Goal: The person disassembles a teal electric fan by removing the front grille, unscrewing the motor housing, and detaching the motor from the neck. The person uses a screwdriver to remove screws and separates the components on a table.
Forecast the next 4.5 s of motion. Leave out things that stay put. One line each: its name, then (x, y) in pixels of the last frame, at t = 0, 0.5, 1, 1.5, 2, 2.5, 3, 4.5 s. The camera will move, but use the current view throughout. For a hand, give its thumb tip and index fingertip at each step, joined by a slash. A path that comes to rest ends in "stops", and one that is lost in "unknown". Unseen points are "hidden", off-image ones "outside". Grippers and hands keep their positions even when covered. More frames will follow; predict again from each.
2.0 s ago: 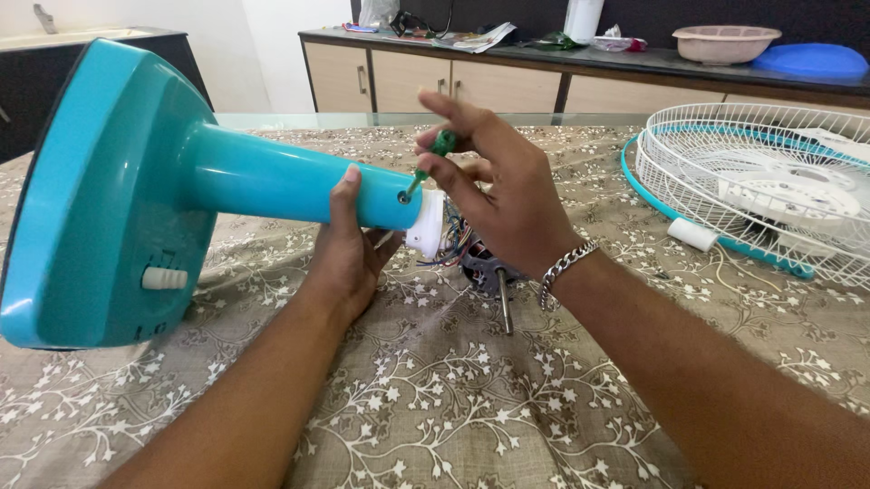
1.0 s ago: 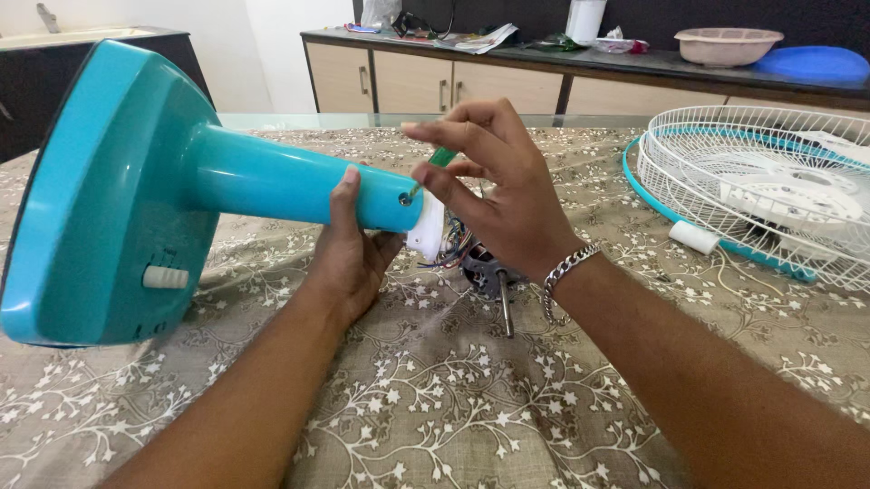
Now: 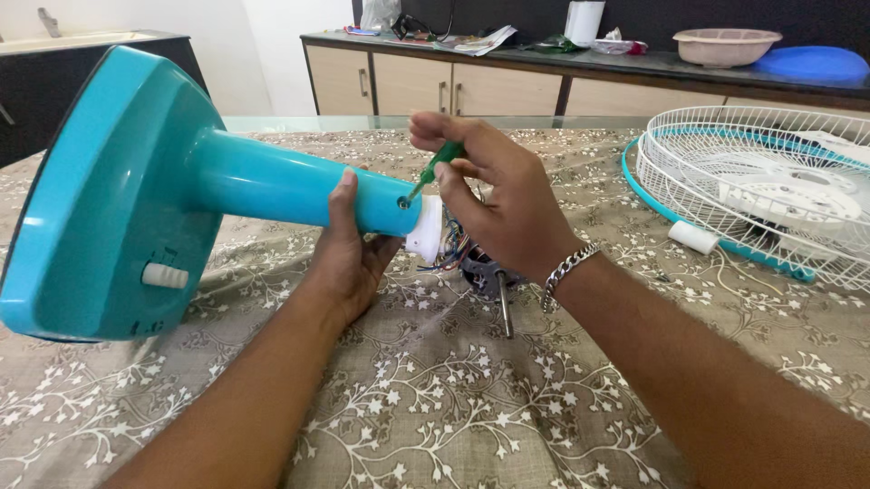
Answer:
teal fan stand with motor: (185, 192) (182, 192) (195, 193) (203, 197) (210, 199) (209, 199) (210, 201) (202, 203)
green screwdriver: (434, 170) (431, 172) (427, 175) (420, 171) (454, 152) (474, 161) (514, 200) (606, 272)
left hand: (344, 174)/(374, 183) (337, 174)/(379, 187) (316, 178)/(379, 188) (319, 183)/(387, 201) (323, 186)/(382, 202) (410, 224)/(407, 234) (373, 194)/(389, 249) (375, 195)/(373, 208)
right hand: (435, 168)/(414, 115) (423, 178)/(406, 135) (415, 186)/(400, 131) (422, 171)/(403, 130) (469, 128)/(475, 96) (490, 124)/(490, 102) (487, 120)/(481, 133) (571, 229)/(600, 229)

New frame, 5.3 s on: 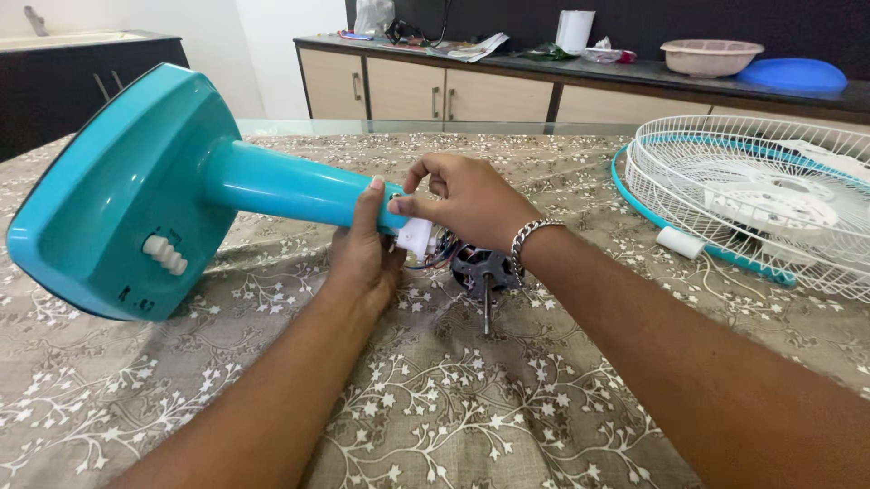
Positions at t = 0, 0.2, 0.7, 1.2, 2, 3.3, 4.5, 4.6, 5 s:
teal fan stand with motor: (198, 193) (198, 192) (209, 198) (231, 201) stops
long metal bolt: (394, 197) (396, 186) (399, 158) (451, 131) (479, 131) (425, 193) (421, 181) (420, 182) (419, 189)
left hand: (373, 185)/(379, 192) (375, 186)/(380, 189) (359, 184)/(381, 199) (414, 198)/(392, 215) (453, 172)/(462, 162) (412, 198)/(409, 183) (397, 187)/(372, 156) (385, 182)/(366, 159) (401, 198)/(379, 157)
right hand: (393, 212)/(414, 200) (388, 211)/(406, 193) (404, 133)/(421, 159) (466, 116)/(469, 156) (477, 133)/(458, 150) (437, 199)/(437, 190) (431, 189)/(426, 187) (432, 189)/(427, 191) (428, 196)/(429, 198)

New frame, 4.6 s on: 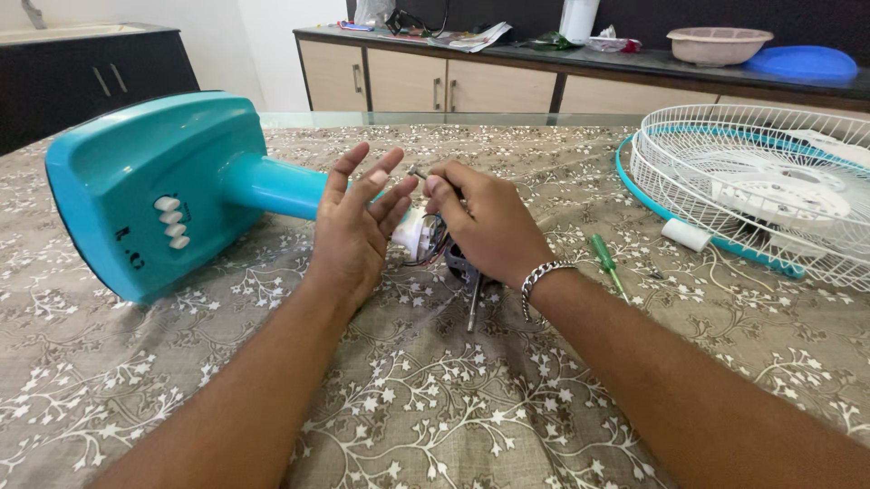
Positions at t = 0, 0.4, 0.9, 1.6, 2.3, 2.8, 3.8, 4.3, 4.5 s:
long metal bolt: (419, 174) (418, 182) (417, 186) (423, 188) (410, 193) (422, 186) (420, 184) (411, 182) (424, 184)
left hand: (383, 174)/(364, 151) (400, 191)/(377, 149) (400, 184)/(385, 151) (409, 190)/(405, 174) (396, 187)/(360, 187) (394, 181)/(355, 188) (393, 180)/(357, 186) (391, 176)/(365, 181) (412, 189)/(406, 171)
right hand: (432, 181)/(426, 183) (427, 188)/(429, 191) (429, 194)/(434, 199) (431, 183)/(435, 184) (417, 203)/(438, 168) (415, 219)/(434, 167) (418, 202)/(439, 168) (427, 192)/(433, 184) (438, 186)/(439, 183)

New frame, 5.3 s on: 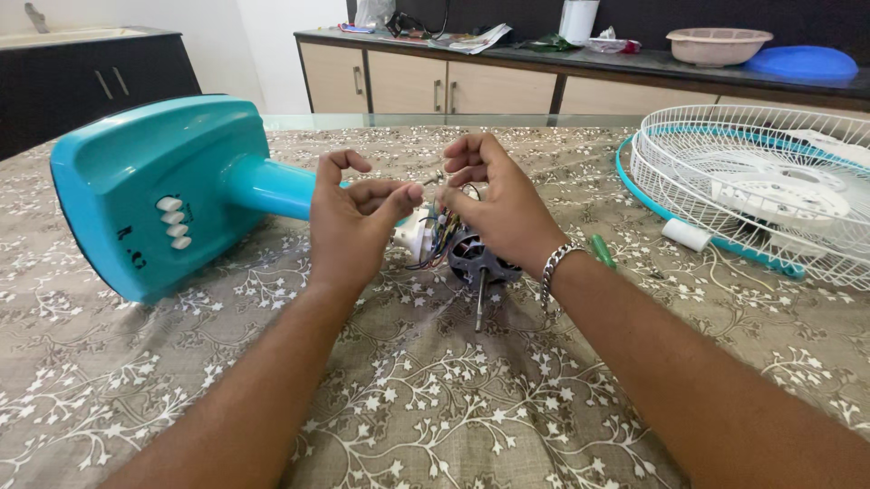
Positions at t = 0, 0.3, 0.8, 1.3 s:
left hand: (412, 187)/(367, 168) (408, 183)/(358, 169) (406, 181)/(362, 165) (427, 199)/(424, 185)
right hand: (433, 190)/(449, 159) (444, 183)/(456, 157) (453, 176)/(448, 156) (440, 185)/(437, 180)

